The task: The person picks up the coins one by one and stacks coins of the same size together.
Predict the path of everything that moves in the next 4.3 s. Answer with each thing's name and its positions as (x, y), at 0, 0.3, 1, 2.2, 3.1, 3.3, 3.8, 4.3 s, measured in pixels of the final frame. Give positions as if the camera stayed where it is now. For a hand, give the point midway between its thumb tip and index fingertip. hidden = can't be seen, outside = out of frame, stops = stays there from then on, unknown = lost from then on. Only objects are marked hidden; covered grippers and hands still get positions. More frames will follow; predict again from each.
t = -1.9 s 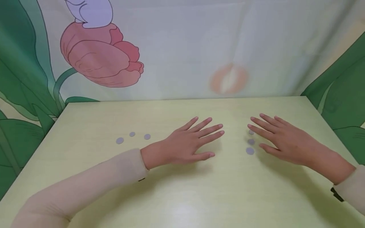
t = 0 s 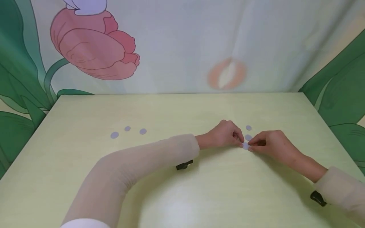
large silver coin: (246, 146) (243, 146) (222, 139) (188, 130) stops
left hand: (232, 141) (230, 141) (211, 136) (181, 129) (166, 122) (144, 120) (118, 130) (120, 133)
right hand: (238, 144) (234, 143) (216, 137) (185, 129) stops

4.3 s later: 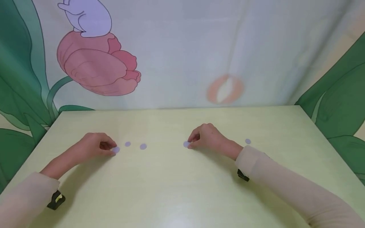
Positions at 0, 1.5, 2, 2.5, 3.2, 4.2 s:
large silver coin: (116, 150) (149, 138) (165, 139) (175, 145) (185, 144) (186, 145)
left hand: (120, 146) (147, 137) (161, 138) (171, 142) (180, 141) (181, 142)
right hand: (184, 142) (185, 142) (185, 142) (184, 142) (185, 142) (200, 133)

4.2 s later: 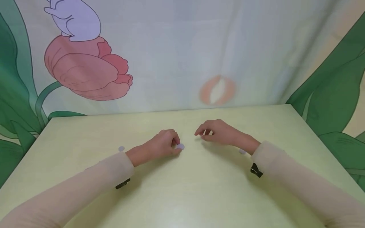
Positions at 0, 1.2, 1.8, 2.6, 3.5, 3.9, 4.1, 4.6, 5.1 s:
medium silver coin: (242, 151) (242, 151) (243, 153) (237, 150) (220, 146) (211, 145) (205, 146) (199, 145) (194, 145)
right hand: (194, 135) (231, 145) (233, 150) (227, 147) (212, 144) (204, 144) (200, 144) (193, 143) (189, 142)

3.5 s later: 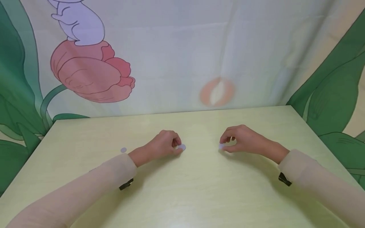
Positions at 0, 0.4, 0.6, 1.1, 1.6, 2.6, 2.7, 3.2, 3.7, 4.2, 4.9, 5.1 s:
medium silver coin: (221, 146) (211, 146) (206, 147) (200, 145) (195, 145) (195, 148) stops
left hand: (177, 145) (177, 145) (177, 144) (177, 144) (178, 144) (178, 142) (178, 142) (178, 142) (158, 137) (143, 144) (142, 148) (143, 148)
right hand: (213, 144) (205, 144) (201, 144) (194, 143) (190, 143) (191, 144) stops

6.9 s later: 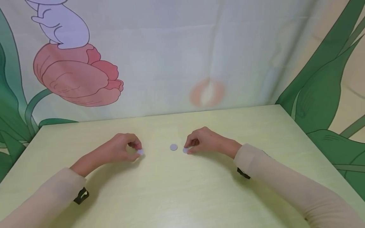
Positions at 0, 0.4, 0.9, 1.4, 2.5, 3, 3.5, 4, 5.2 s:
medium silver coin: (140, 152) (149, 150) (162, 148) (177, 147) (184, 149) stops
left hand: (140, 149) (148, 147) (161, 145) (173, 144) (179, 145) stops
right hand: (182, 148) (183, 148) (183, 148) (183, 147) (184, 146) (184, 146) (188, 143) (220, 135) (222, 140)

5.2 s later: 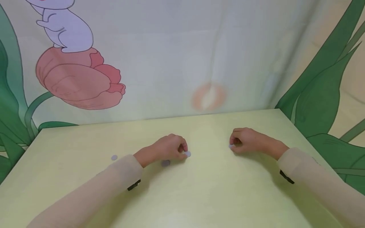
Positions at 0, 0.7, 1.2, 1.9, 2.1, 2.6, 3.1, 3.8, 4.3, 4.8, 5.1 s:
small silver coin: (232, 146) (208, 149) (200, 152) stops
left hand: (181, 150) (181, 150) (182, 150) (182, 149) (182, 149) (181, 148) (169, 145) (126, 150) (114, 151) (116, 153) (116, 153)
right hand: (222, 143) (203, 146) (195, 148) stops

